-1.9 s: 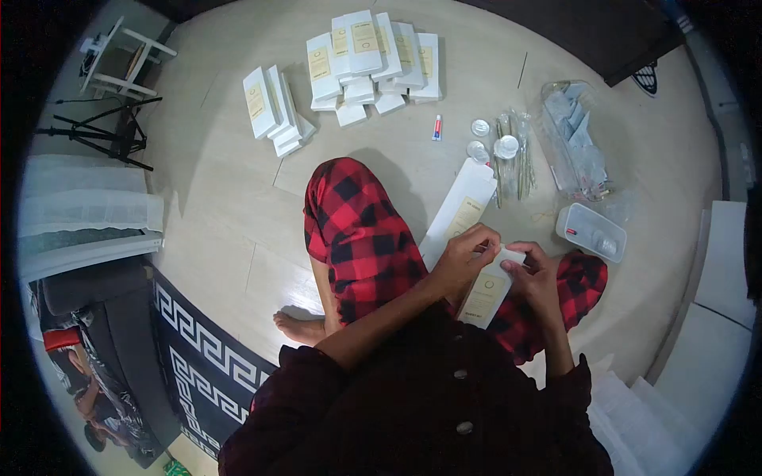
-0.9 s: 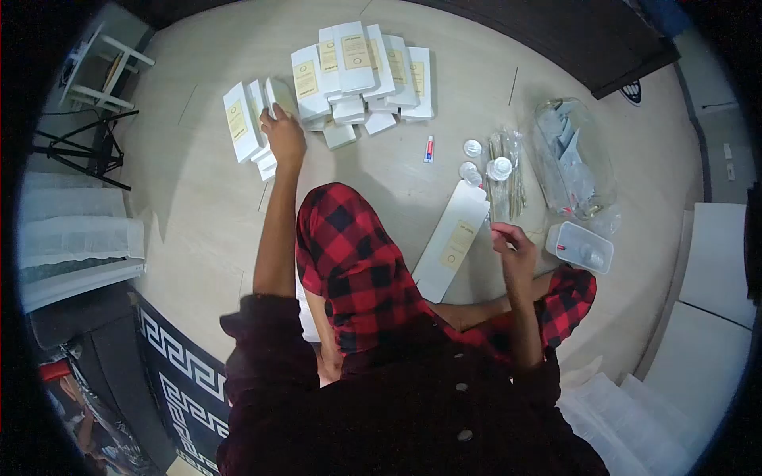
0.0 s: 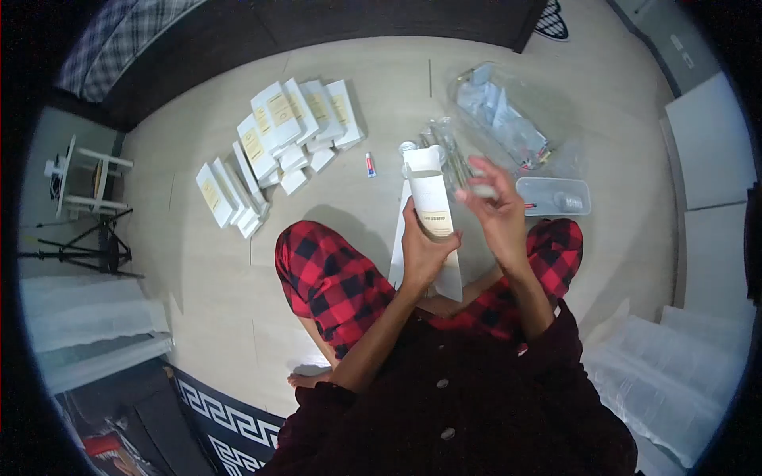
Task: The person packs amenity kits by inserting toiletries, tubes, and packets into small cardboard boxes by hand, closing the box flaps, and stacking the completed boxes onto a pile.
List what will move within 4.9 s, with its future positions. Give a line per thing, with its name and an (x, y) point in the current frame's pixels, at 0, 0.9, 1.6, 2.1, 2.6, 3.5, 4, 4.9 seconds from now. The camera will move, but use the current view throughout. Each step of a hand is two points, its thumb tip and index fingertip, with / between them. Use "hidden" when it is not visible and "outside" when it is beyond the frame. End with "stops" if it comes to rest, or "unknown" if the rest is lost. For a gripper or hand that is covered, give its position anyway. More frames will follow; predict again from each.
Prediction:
white cardboard box with yellow label: (433, 214) (405, 193) (444, 252) (445, 268) (456, 248) (453, 257) stops
left hand: (461, 235)/(417, 196) (380, 165)/(390, 175) (426, 223)/(407, 199) (448, 239)/(444, 219) (478, 262)/(437, 217) (478, 271)/(440, 225) (480, 271)/(436, 227) (472, 273)/(438, 224)
right hand: (463, 192)/(471, 161) (444, 245)/(436, 243) (455, 236)/(462, 215) (468, 235)/(468, 227) (470, 233)/(471, 222) (461, 230)/(457, 225) (463, 239)/(456, 228) (469, 238)/(463, 231)

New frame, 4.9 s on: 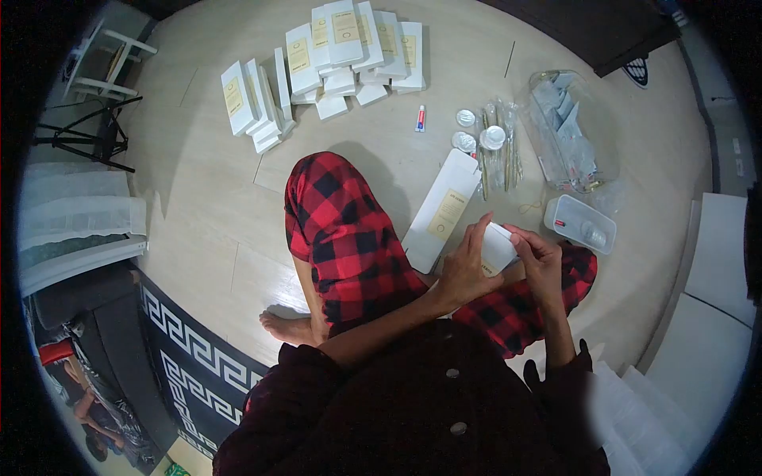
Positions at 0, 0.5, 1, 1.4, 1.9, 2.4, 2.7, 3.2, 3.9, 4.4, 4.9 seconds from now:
white cardboard box with yellow label: (493, 255) (515, 222) (430, 175) (432, 168) (424, 164) (422, 159) (401, 169) (401, 160) (416, 159) (372, 164) (400, 160)
small toothpaste tube: (420, 118) (420, 118) (420, 118) (420, 118) (420, 118) (420, 118) (420, 118) (466, 89) (413, 139) hidden hidden
round white wrapped soap: (493, 137) (493, 137) (493, 137) (493, 137) (494, 138) (486, 137) (430, 182) hidden hidden hidden hidden
left hand: (499, 273)/(487, 212) (470, 211)/(468, 173) (443, 196)/(414, 149) (438, 189)/(415, 149) (434, 183)/(402, 147) (429, 183)/(401, 145) (423, 176)/(386, 147) (420, 176)/(383, 146) (421, 172)/(393, 149) (409, 171)/(384, 157) (409, 176)/(385, 162)
right hand: (513, 239)/(507, 228) (571, 204)/(571, 194) (513, 140)/(517, 137) (556, 142)/(566, 134) (496, 123)/(505, 114) (481, 127)/(492, 118) (441, 96)/(446, 87) (449, 102)/(464, 82) (421, 162)/(422, 146) (382, 161)/(381, 140) (410, 177)/(407, 151)

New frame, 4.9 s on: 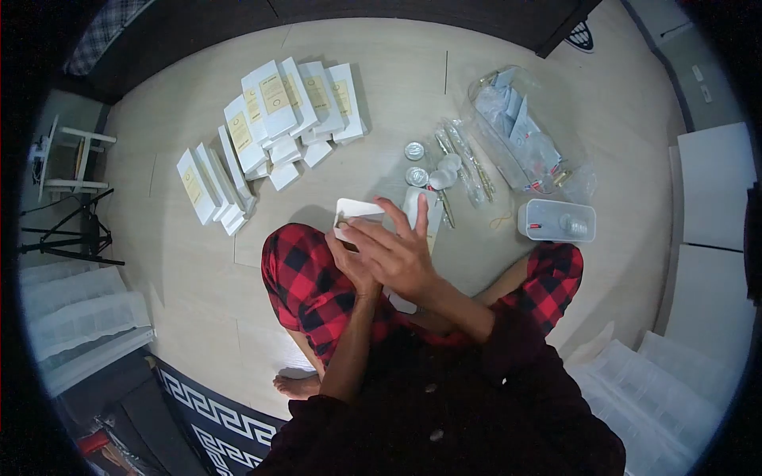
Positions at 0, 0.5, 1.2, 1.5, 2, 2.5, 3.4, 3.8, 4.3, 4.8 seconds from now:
white cardboard box with yellow label: (355, 221) (391, 222) (417, 316) stops
strip of silver-white sachets: (513, 120) (513, 120) (522, 222) (429, 301) (384, 311) (369, 309) (383, 309) (389, 307) (363, 295) (403, 265)
silver-white sachet: hidden hidden hidden hidden hidden (410, 306) (320, 239) stops
silver-white sachet: hidden hidden hidden hidden hidden hidden hidden hidden (422, 270) (353, 223)
left hand: (369, 231)/(343, 224) (396, 240)/(370, 211) (515, 276)/(514, 175) (414, 342)/(410, 321) (406, 300)/(409, 303) (400, 309)/(398, 303) (387, 310)/(381, 307) (383, 307)/(387, 301) (358, 303)/(362, 287) (375, 293)/(386, 281)
right hand: (360, 248)/(348, 228) (483, 161)/(482, 143) (532, 266)/(535, 240) (474, 320)/(467, 300) (416, 318)/(422, 304) (415, 306)/(422, 289) (401, 311)/(390, 285) (398, 310)/(399, 298) (423, 278)/(425, 260) (412, 257)/(406, 227)

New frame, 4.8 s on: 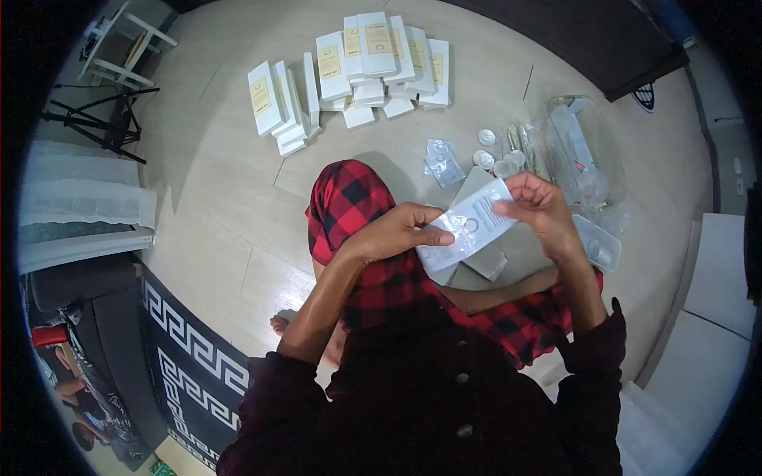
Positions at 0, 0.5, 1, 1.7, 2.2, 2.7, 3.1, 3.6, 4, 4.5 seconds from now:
strip of silver-white sachets: (467, 226) (463, 265) (448, 255) (443, 226) (472, 254) (464, 256) (511, 195) (460, 244) (464, 259) (453, 255)
silver-white sachet pair: hidden hidden hidden hidden hidden hidden (411, 236) (387, 168) stops
left hand: (454, 233)/(460, 228) (474, 269)/(471, 256) (464, 266)/(464, 257) (459, 214)/(453, 203) (473, 253)/(476, 248) (466, 238)/(464, 244) (412, 230)/(414, 216) (459, 242)/(463, 237) (472, 249)/(467, 244) (474, 258)/(467, 259)
right hand: (495, 211)/(494, 184) (483, 273)/(479, 258) (485, 265)/(486, 249) (456, 235)/(452, 193) (488, 261)/(480, 224) (480, 255)/(485, 247) (502, 193)/(500, 169) (495, 232)/(496, 186) (482, 262)/(488, 249) (485, 262)/(490, 246)

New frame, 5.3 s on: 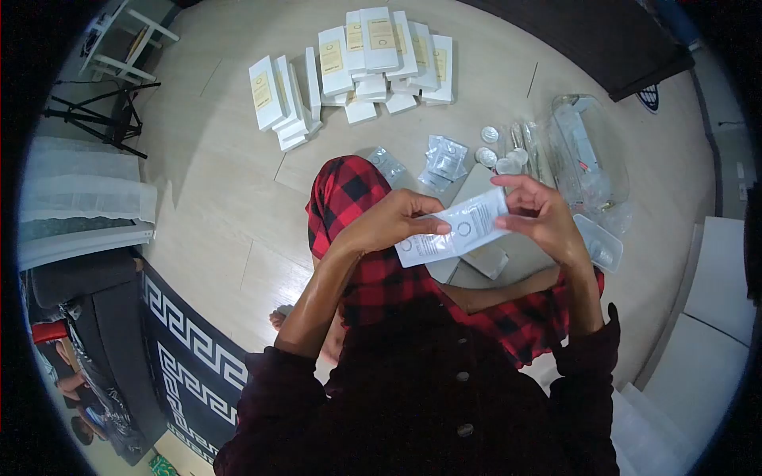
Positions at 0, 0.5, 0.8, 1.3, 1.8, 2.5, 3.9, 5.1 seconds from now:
white cardboard box with yellow label: (483, 258) (483, 258) (483, 258) (483, 258) (483, 258) (483, 258) (508, 226) (507, 224)
strip of silver-white sachets: (454, 231) (456, 246) (470, 267) (451, 257) (448, 222) (466, 246) (578, 253) (561, 227)
left hand: (451, 228)/(454, 225) (471, 237)/(474, 228) (466, 263)/(467, 255) (464, 264)/(460, 257) (457, 212)/(449, 210) (477, 237)/(476, 234) (486, 241)/(502, 197) (497, 242)/(503, 197)
right hand: (497, 225)/(494, 182) (480, 241)/(494, 235) (481, 266)/(490, 261) (486, 265)/(495, 255) (468, 217)/(468, 176) (487, 245)/(490, 233) (589, 259)/(593, 248) (574, 240)/(585, 232)

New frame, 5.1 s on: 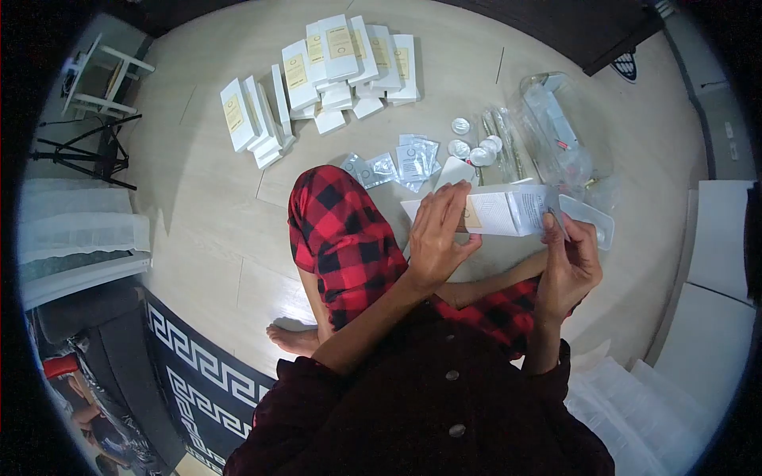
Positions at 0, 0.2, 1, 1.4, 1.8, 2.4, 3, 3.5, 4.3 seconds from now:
white cardboard box with yellow label: (474, 214) (481, 216) (482, 237) (468, 251) (461, 252) (465, 269) (495, 260) (494, 268) (487, 264)
left hand: (470, 233)/(467, 187) (476, 234)/(472, 187) (494, 261)/(467, 204) (485, 263)/(445, 210) (478, 261)/(443, 213) (466, 233)/(468, 224) (502, 283)/(491, 223) (503, 285)/(487, 227) (500, 286)/(476, 225)
right hand: (547, 222)/(557, 212) (536, 219)/(541, 210) (493, 221)/(503, 202) (471, 230)/(481, 213) (469, 226)/(480, 216) (491, 236)/(492, 229) (513, 237)/(514, 224) (512, 258)/(511, 241) (497, 252)/(494, 235)

